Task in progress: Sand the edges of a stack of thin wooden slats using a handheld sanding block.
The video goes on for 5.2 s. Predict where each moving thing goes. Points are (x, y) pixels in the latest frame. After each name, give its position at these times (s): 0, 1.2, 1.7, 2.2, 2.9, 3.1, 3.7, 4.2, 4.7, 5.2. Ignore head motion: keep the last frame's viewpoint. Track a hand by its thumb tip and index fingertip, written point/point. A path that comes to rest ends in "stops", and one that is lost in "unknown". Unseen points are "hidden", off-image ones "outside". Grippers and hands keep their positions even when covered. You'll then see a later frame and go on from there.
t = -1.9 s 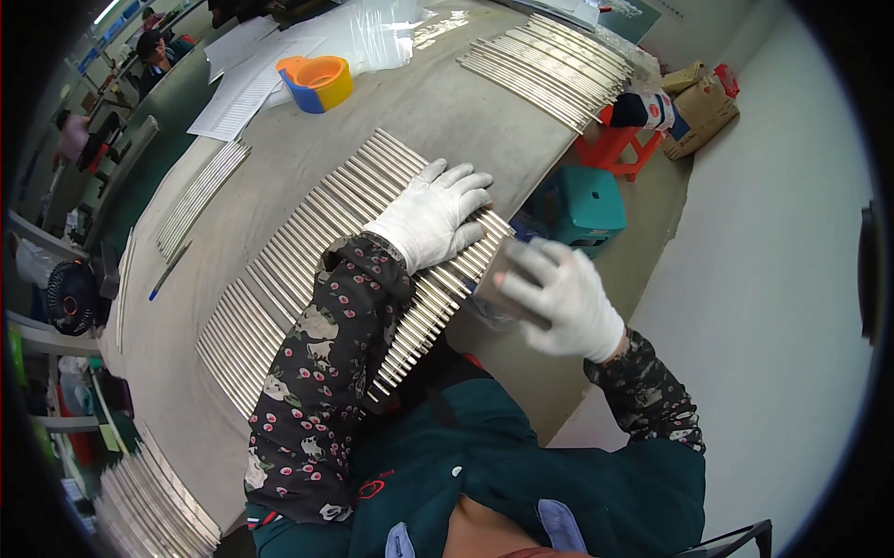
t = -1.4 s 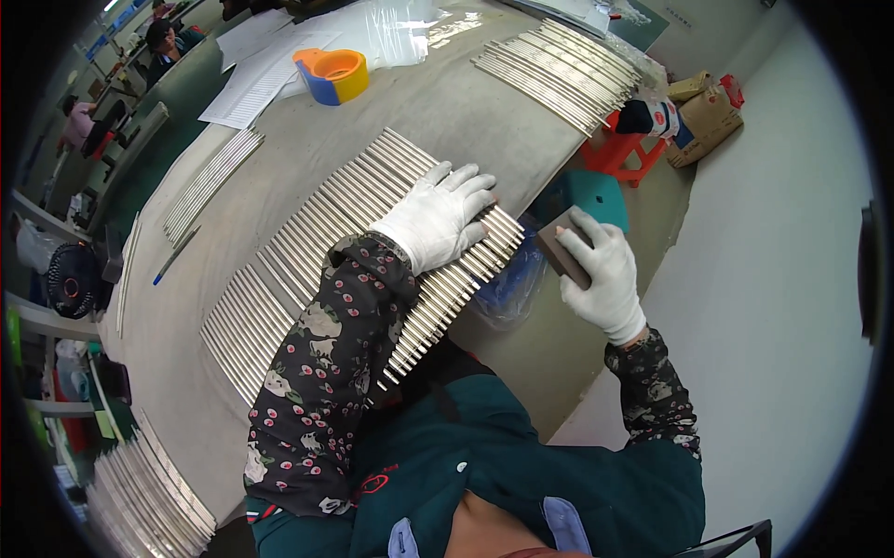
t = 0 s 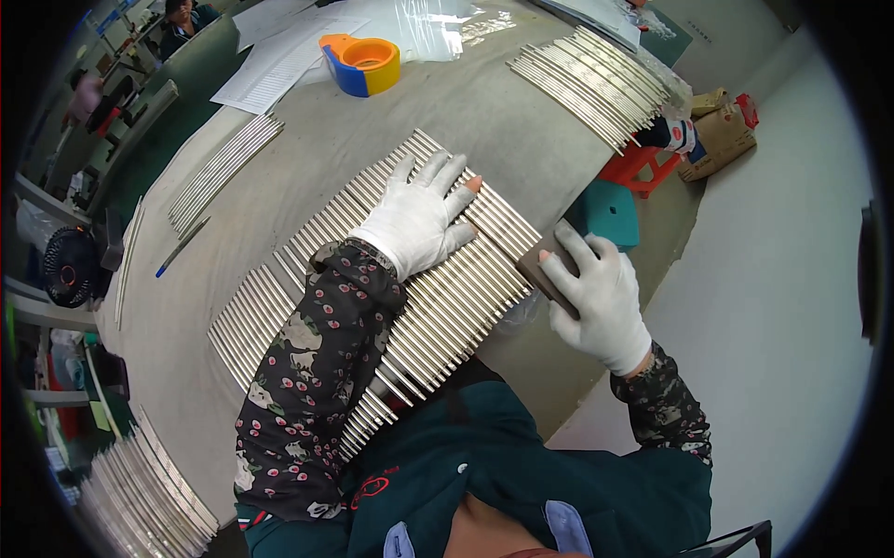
dark brown sanding block: (557, 273) (532, 252) (580, 298) (582, 276) (579, 263) (563, 259) (548, 247) (535, 225) (576, 277) (571, 282)
right hand: (553, 293)/(541, 249) (540, 280)/(527, 234) (581, 329)/(574, 288) (580, 307)/(576, 266) (581, 292)/(575, 248) (564, 289)/(554, 244) (557, 282)/(542, 242) (543, 260)/(531, 218) (581, 304)/(569, 273) (582, 309)/(571, 271)

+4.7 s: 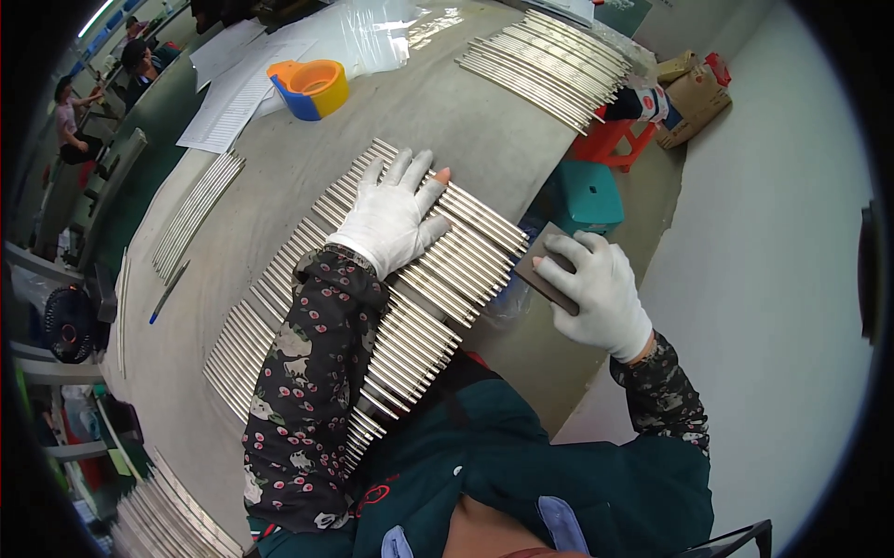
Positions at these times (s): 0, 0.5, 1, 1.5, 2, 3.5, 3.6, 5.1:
dark brown sanding block: (553, 268) (547, 275) (567, 257) (513, 308) (524, 296) (554, 258) (551, 257) (576, 269)
right hand: (562, 294)/(545, 266) (563, 299)/(545, 264) (571, 289)/(559, 250) (539, 314)/(523, 280) (530, 326)/(513, 289) (556, 287)/(547, 247) (554, 284)/(545, 245) (581, 295)/(569, 259)

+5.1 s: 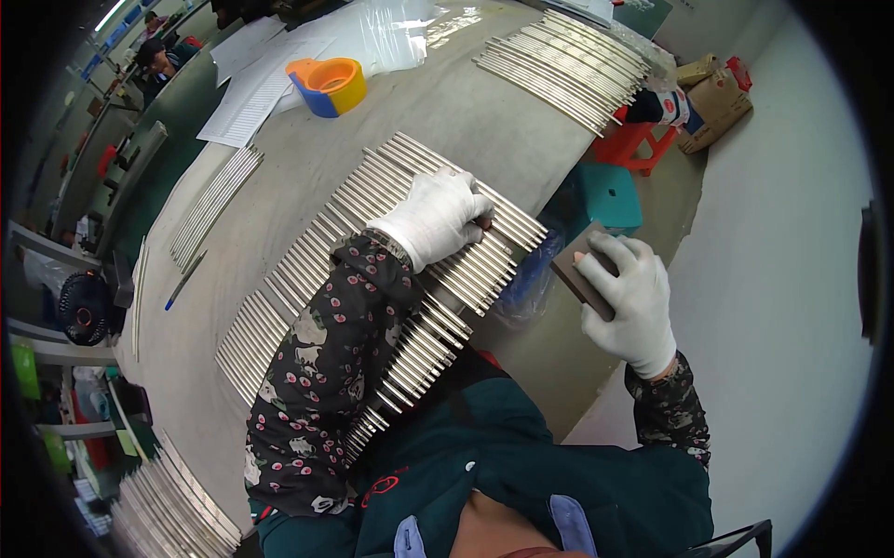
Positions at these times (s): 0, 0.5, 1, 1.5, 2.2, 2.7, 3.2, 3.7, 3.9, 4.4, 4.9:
dark brown sanding block: (591, 272) (581, 259) (530, 282) (531, 284) (592, 237) (595, 236) (570, 270) (574, 269) (562, 269) (567, 288) (540, 309)
left hand: (474, 235)/(480, 223) (490, 251)/(492, 239) (495, 246)/(496, 237) (495, 248)/(494, 238) (491, 249)/(491, 239) (486, 250)/(488, 237) (466, 213)/(474, 170) (437, 246)/(445, 195) (425, 264)/(434, 207) (446, 226)/(451, 173) (450, 227)/(452, 183)
right hand: (594, 299)/(583, 261) (584, 293)/(572, 250) (551, 301)/(535, 262) (552, 300)/(534, 261) (579, 273)/(572, 234) (581, 278)/(574, 234) (572, 296)/(565, 259) (578, 297)/(564, 261) (570, 297)/(553, 263) (568, 320)/(553, 283) (550, 331)/(538, 294)

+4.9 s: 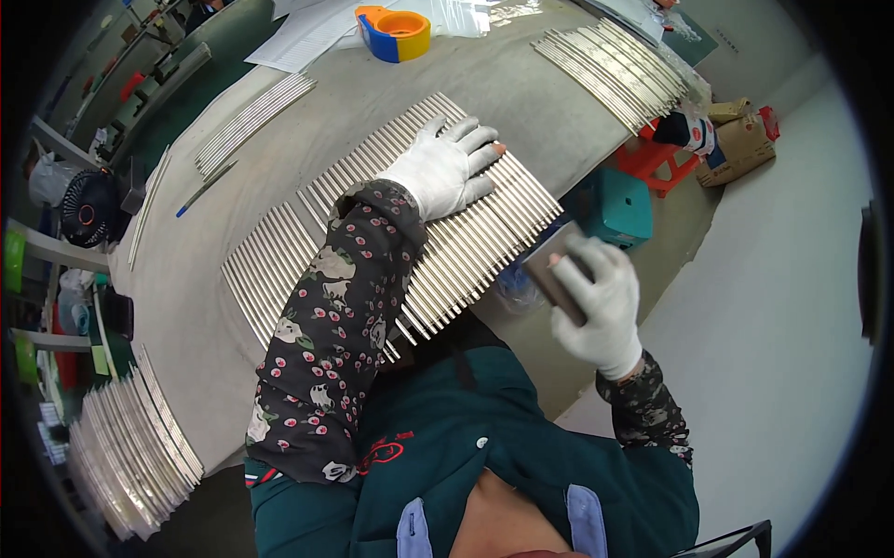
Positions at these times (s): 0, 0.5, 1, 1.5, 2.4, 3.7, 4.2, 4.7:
dark brown sanding block: (563, 273) (492, 341) (478, 339) (503, 284) (470, 281) (431, 342) (459, 355) (432, 352)
row of thin shiny metal rods: (394, 229) (389, 242) (387, 241) (385, 242) (370, 251) (362, 259) (368, 254) (370, 258)
left hand: (486, 185)/(495, 146) (380, 256)/(386, 191) (393, 261)/(402, 203) (410, 245)/(413, 189) (334, 340)/(328, 277) (365, 352)/(356, 276) stops
right hand: (567, 299)/(565, 257) (504, 367)/(487, 327) (489, 376)/(467, 334) (496, 313)/(486, 266) (482, 311)/(458, 260) (441, 370)/(415, 326) (466, 387)/(441, 345) (433, 370)/(409, 333)

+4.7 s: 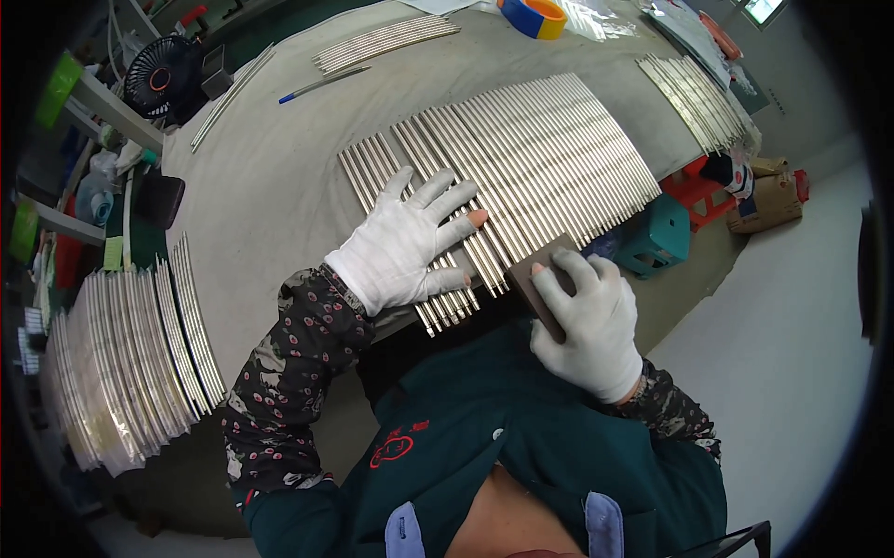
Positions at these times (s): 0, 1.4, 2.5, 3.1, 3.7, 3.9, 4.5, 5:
dark brown sanding block: (550, 286) (533, 296) (572, 318) (544, 311) (560, 292) (576, 294) (575, 254) (566, 238)
left hand: (467, 282)/(476, 211) (453, 294)/(469, 215) (466, 280)/(477, 204) (441, 225)/(439, 164) (440, 219)/(441, 161) (442, 224)/(439, 161) (500, 241)/(512, 177) (507, 246)/(511, 178)
right hand: (541, 309)/(537, 262) (528, 331)/(521, 277) (565, 354)/(560, 304) (535, 349)/(530, 301) (550, 329)/(554, 283) (566, 330)/(569, 280) (568, 285)/(569, 232) (565, 279)/(561, 226)

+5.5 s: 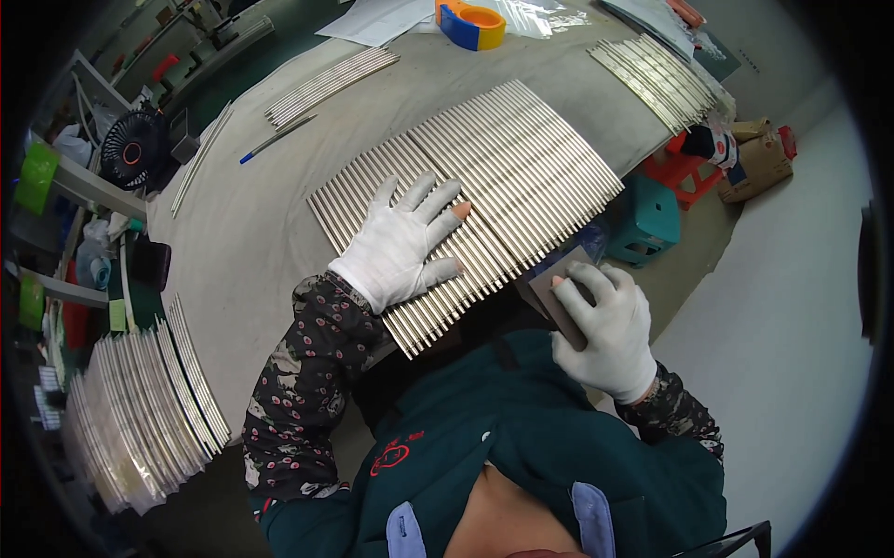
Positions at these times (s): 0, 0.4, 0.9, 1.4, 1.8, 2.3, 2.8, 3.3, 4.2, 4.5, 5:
dark brown sanding block: (568, 296) (517, 248) (562, 277) (551, 271) (512, 236) (558, 295) (558, 286) (518, 249) (582, 296) (577, 299) (566, 289)
left hand: (465, 273)/(471, 202) (461, 276)/(470, 206) (453, 277)/(463, 209) (460, 280)/(467, 207) (468, 286)/(462, 209) (461, 284)/(464, 206) (464, 272)/(468, 196) (463, 277)/(464, 199) (462, 269)/(472, 197) (447, 278)/(457, 207) (457, 270)/(463, 202)
right hand: (564, 331)/(561, 284) (527, 291)/(513, 243) (561, 313)/(553, 263) (549, 311)/(542, 260) (518, 277)/(508, 231) (556, 329)/(544, 279) (556, 326)/(550, 275) (523, 293)/(512, 246) (578, 334)/(575, 287) (575, 336)/(569, 288) (565, 327)/(557, 276)

